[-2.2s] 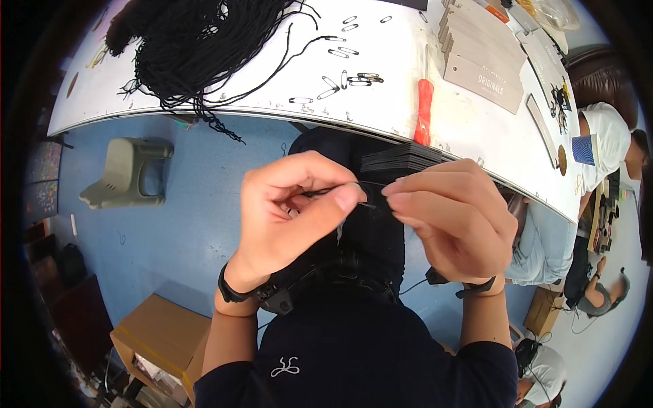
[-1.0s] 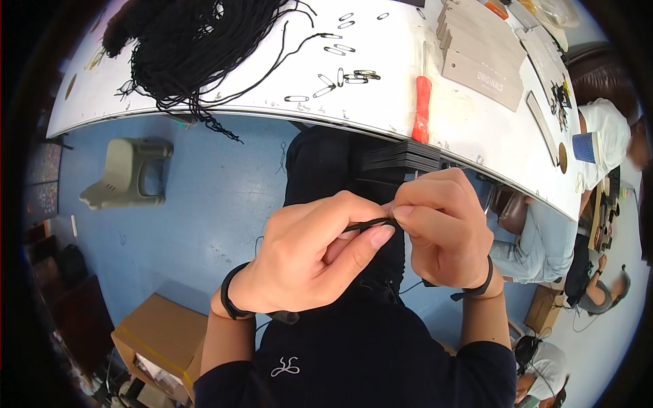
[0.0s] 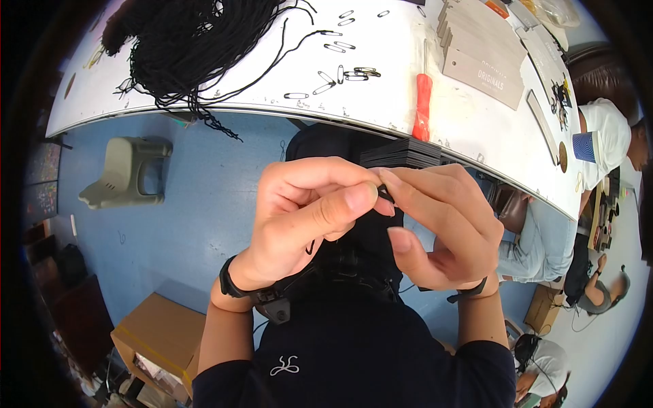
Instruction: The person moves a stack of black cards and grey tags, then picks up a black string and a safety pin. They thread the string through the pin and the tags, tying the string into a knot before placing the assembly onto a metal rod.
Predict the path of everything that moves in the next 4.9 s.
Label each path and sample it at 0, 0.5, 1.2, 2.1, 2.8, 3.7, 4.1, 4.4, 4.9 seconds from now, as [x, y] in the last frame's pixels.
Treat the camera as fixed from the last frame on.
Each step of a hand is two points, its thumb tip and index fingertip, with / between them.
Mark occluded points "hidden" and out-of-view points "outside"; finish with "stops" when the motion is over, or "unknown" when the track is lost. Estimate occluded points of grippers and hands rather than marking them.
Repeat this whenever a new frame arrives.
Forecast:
black string: [385, 193] [407, 198] [407, 194] [379, 182] [351, 182] [400, 172] [388, 169] [391, 174] [338, 171]
left hand: [355, 197]/[380, 197] [394, 212]/[381, 189] [397, 205]/[393, 184] [394, 197]/[400, 169] [385, 176]/[381, 163] [379, 181]/[380, 162] [367, 176]/[378, 157] [367, 176]/[377, 157] [374, 178]/[370, 153]
right hand: [382, 218]/[392, 182] [401, 203]/[410, 181] [418, 202]/[417, 181] [412, 179]/[424, 168] [406, 179]/[418, 163] [411, 175]/[411, 164] [408, 178]/[424, 162] [404, 185]/[423, 168] [398, 185]/[416, 168]

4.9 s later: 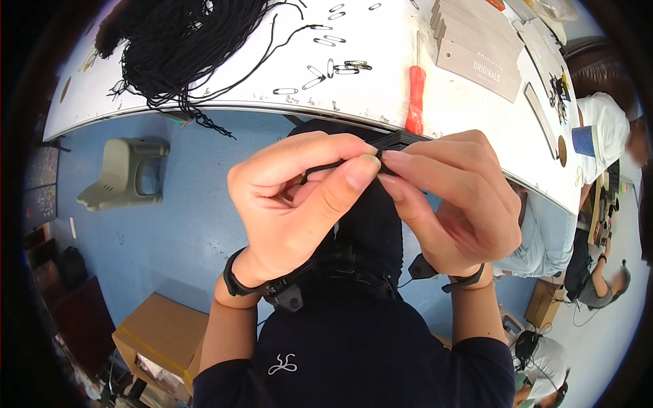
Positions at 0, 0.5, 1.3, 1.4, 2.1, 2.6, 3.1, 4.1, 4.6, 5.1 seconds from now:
black string: [326, 166] [332, 167] [406, 171] [364, 168] [359, 163] [353, 178] [349, 186] [398, 184] [375, 186] [349, 173]
safety pin: hidden [388, 183] [408, 186] [401, 185] hidden hidden hidden hidden [445, 194] [430, 188]
left hand: [364, 173]/[360, 148] [362, 178]/[366, 155] [384, 178]/[392, 158] [381, 172]/[393, 157] [384, 167]/[391, 163] [385, 174]/[387, 160] [387, 180]/[391, 167] [378, 180]/[368, 178] [307, 190]/[309, 196] [257, 175]/[266, 181]
right hand: [389, 180]/[407, 162] [412, 172]/[420, 154] [422, 176]/[430, 161] [417, 179]/[427, 164] [403, 175]/[411, 164] [406, 179]/[411, 167] [411, 180]/[421, 173] [428, 190]/[434, 183] [475, 170]/[461, 168] [463, 167]/[448, 167]

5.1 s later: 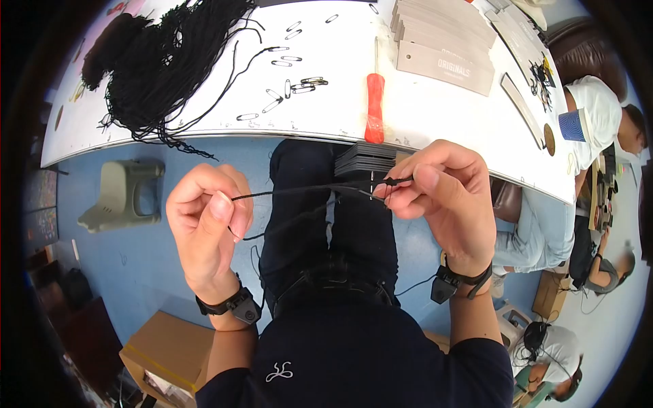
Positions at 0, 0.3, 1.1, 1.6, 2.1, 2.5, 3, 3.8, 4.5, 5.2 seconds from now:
black string: [301, 190] [306, 178] [339, 104] [337, 103] [225, 196] hidden hidden [388, 209] [376, 190] [361, 207]
safety pin: [388, 196] [388, 188] [392, 139] [393, 139] hidden hidden hidden hidden hidden hidden
grey ORIGINALS tag: [445, 65] [445, 65] [445, 65] [449, 72] [404, 233] [371, 203] [375, 191] [372, 182] [372, 182] hidden
left hand: [219, 200]/[232, 203] [223, 184]/[229, 202] [275, 97]/[288, 106] [272, 97]/[288, 102] [77, 278]/[111, 276] [338, 309]/[338, 295] [364, 233]/[359, 223] [362, 195]/[360, 188] [345, 187]/[362, 178] [342, 224]/[359, 215]
right hand: [422, 171]/[405, 172] [430, 165]/[405, 162] [501, 119]/[483, 96] [469, 90]/[480, 77] [426, 231]/[452, 231] [385, 210]/[409, 207] [382, 204]/[404, 203] [391, 209]/[386, 235] [383, 194]/[377, 219] [360, 229]/[360, 236]

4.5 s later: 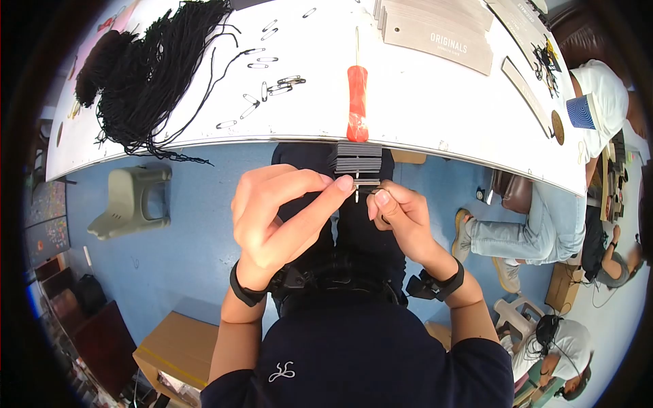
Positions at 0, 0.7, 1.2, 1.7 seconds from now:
black string: [367, 190] [355, 207] [348, 214] [341, 225]
safety pin: hidden hidden [348, 248] [327, 241]
grey ORIGINALS tag: [365, 183] hidden hidden [299, 278]
black card: [361, 176] hidden hidden [321, 278]
left hand: [333, 189]/[345, 180] [335, 225]/[351, 217] [342, 245]/[347, 234] [333, 242]/[334, 229]
right hand: [378, 193]/[374, 219] [354, 230]/[356, 236] [355, 212]/[356, 203] [362, 228]/[332, 224]

